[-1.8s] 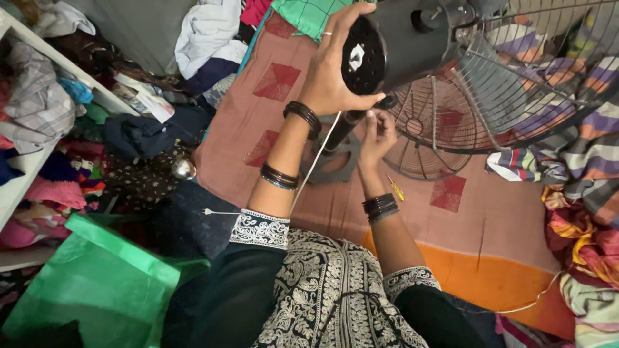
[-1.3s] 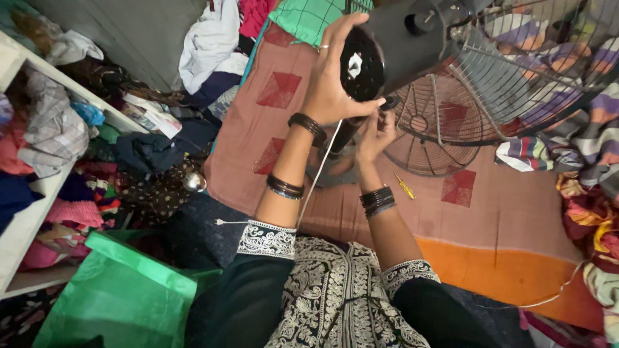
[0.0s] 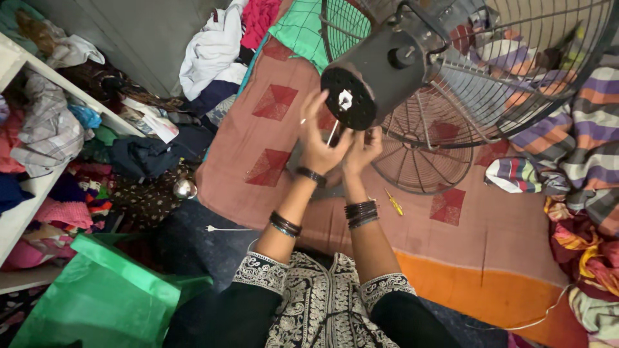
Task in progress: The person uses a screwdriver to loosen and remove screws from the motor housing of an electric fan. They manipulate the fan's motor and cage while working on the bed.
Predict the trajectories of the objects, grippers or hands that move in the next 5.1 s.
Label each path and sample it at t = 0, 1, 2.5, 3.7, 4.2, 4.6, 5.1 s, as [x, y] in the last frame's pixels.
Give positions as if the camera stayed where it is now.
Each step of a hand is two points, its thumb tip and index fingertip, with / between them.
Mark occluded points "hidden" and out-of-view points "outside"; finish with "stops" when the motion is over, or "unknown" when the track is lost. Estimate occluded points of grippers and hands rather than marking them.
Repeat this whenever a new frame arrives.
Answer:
black pedestal fan: [395, 72] [384, 72] [383, 71] [375, 61] [386, 64] stops
yellow screwdriver: [395, 203] [395, 203] [395, 203] [383, 194] [366, 149] [357, 138] [354, 135]
left hand: [348, 128]/[322, 100] [348, 123]/[345, 126] [350, 122]/[346, 121] [347, 120]/[347, 117] [346, 118]/[348, 111] stops
right hand: [361, 122]/[359, 128] [361, 126]/[364, 133] [362, 126]/[365, 127] [383, 200]/[380, 193] [364, 154]/[369, 141] [357, 147]/[358, 136] [353, 145]/[352, 136]

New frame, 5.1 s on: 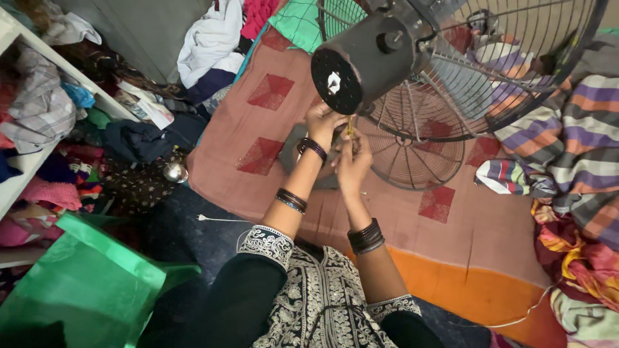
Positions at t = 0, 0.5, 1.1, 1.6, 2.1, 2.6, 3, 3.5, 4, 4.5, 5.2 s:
left hand: [343, 109]/[345, 104] [345, 108]/[347, 103] [344, 108]/[345, 104] [345, 107]/[345, 103] [345, 107]/[345, 105] [347, 110]/[346, 106] [348, 114]/[346, 109] [349, 117]/[347, 105] [350, 115]/[349, 110] [351, 115]/[350, 108] [351, 116]/[352, 117]

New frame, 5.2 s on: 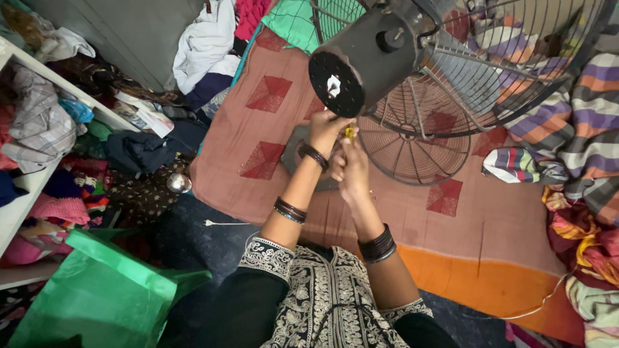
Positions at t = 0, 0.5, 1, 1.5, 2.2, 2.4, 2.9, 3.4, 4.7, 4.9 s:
yellow screwdriver: [348, 132] [347, 136] [353, 150] [347, 150] [345, 149] [343, 149] [349, 148] [347, 144] [342, 138] [341, 136]
left hand: [350, 116]/[351, 117] [345, 115]/[345, 114] [336, 115]/[342, 115] [340, 124]/[345, 122] [343, 125]/[347, 125] stops
right hand: [347, 140]/[340, 139] [343, 143]/[342, 144] [347, 160]/[343, 160] [348, 152]/[341, 160] [349, 148]/[340, 156] [345, 147]/[338, 156] [353, 145]/[344, 150] [338, 154]/[352, 145] [343, 168]/[330, 149] [341, 161]/[332, 149]

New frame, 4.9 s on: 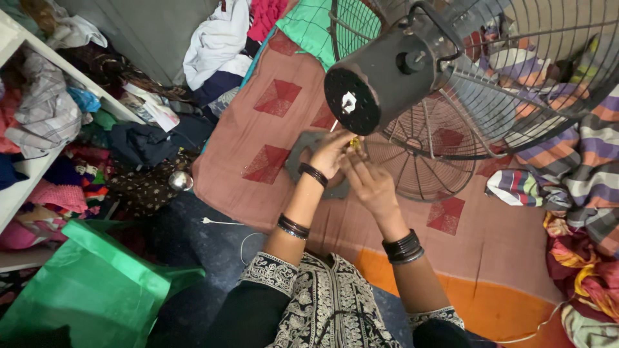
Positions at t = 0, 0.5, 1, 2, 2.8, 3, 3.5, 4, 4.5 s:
yellow screwdriver: [354, 144] [350, 149] [350, 154] [353, 155] [357, 156] stops
right hand: [354, 169]/[346, 156] [352, 177]/[343, 164] [343, 170]/[345, 165] [358, 160]/[348, 159] [366, 157]/[354, 160] [361, 159]/[352, 162] [358, 158]/[354, 155] [369, 152]/[356, 154] [354, 161]/[350, 156]

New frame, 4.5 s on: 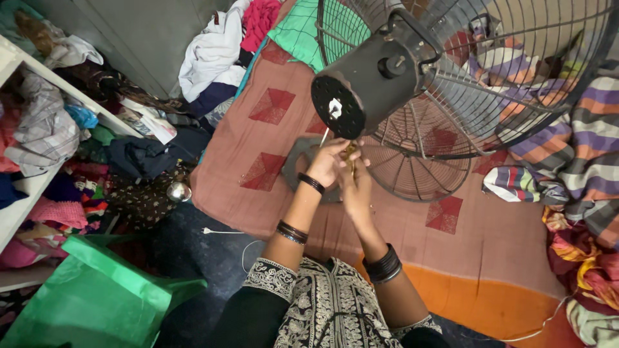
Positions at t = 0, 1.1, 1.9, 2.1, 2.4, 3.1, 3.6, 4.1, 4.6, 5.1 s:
yellow screwdriver: [350, 155] [344, 156] [345, 155] [347, 156] [345, 155] [341, 153] [338, 151] [339, 150] [337, 149] hidden
left hand: [346, 141]/[354, 144] [343, 140]/[350, 144] [344, 142]/[352, 146] [349, 147]/[356, 152] [347, 143]/[352, 151] [340, 149]/[341, 133] stops
right hand: [345, 164]/[341, 159] [340, 165]/[338, 168] [339, 164]/[341, 166] [339, 163]/[343, 165] [342, 169]/[345, 166] [422, 69]/[425, 44] [422, 45]/[398, 24] [421, 48]/[399, 26] [418, 49]/[398, 29] [413, 47]/[398, 22]

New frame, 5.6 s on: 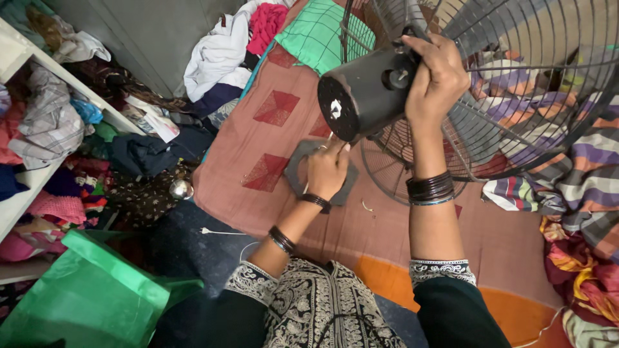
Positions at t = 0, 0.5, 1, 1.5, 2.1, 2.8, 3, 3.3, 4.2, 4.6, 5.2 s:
yellow screwdriver: hidden hidden hidden [372, 157] [345, 152] [347, 151] [346, 152] hidden hidden hidden [339, 159]
left hand: [346, 149]/[346, 144] [344, 156]/[340, 154] [346, 144]/[343, 159] [369, 166]/[361, 163] [343, 154]/[349, 163] [343, 152]/[350, 162] [343, 150]/[349, 163] [344, 147]/[347, 158] [348, 147]/[350, 159] [347, 155]/[341, 153] [339, 149]/[348, 158]

